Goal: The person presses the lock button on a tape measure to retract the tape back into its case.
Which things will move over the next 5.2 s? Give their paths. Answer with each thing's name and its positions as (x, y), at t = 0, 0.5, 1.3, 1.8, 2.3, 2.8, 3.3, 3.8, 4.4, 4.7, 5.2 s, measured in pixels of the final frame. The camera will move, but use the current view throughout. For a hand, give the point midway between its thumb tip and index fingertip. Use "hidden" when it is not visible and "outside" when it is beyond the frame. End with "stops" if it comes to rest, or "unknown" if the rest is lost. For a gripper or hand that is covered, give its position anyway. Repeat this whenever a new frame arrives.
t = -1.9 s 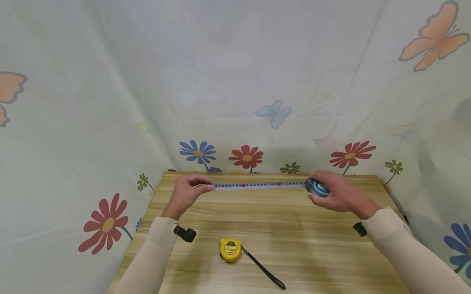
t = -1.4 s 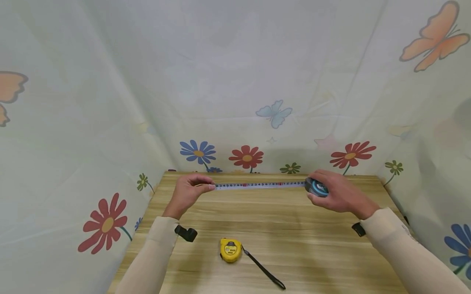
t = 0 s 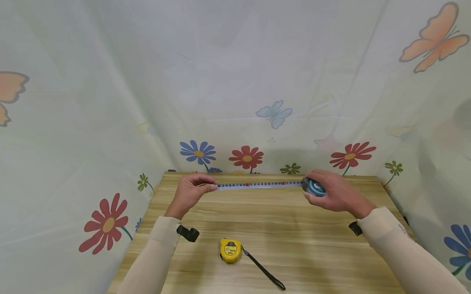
left hand: (213, 183) (213, 183) (214, 183) (215, 183) (216, 183) (216, 184) (217, 184) (218, 184) (220, 183) (222, 183) (224, 183)

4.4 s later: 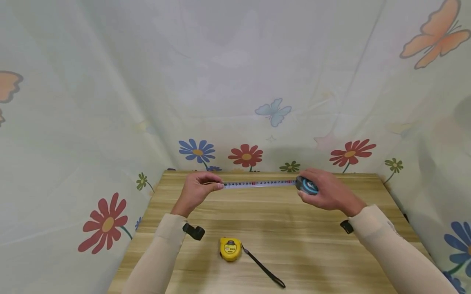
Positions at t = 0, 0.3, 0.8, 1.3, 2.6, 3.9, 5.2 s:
left hand: (219, 182) (221, 182) (223, 181) (223, 182) (225, 183) (230, 185) (236, 185)

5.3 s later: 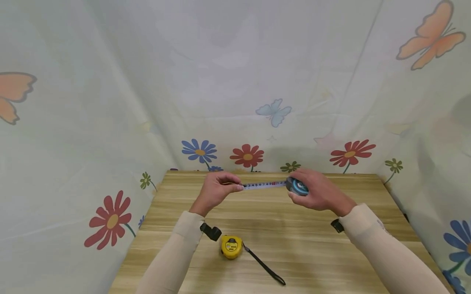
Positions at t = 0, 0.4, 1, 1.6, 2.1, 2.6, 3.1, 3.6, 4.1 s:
left hand: (237, 183) (240, 184) (242, 183) (245, 182) (248, 182) (248, 182) (250, 182) stops

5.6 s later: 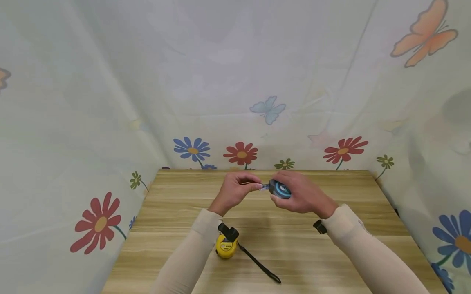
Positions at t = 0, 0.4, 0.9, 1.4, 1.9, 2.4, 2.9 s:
blue and grey tape measure: (280, 189) (278, 191) (276, 195) (277, 196) (283, 203) (288, 224) (297, 242)
left hand: (256, 183) (259, 183) (260, 186) (264, 189) (272, 197) (279, 217) (288, 234)
right hand: (265, 190) (263, 192) (261, 196) (261, 196) (268, 202) (274, 221) (284, 239)

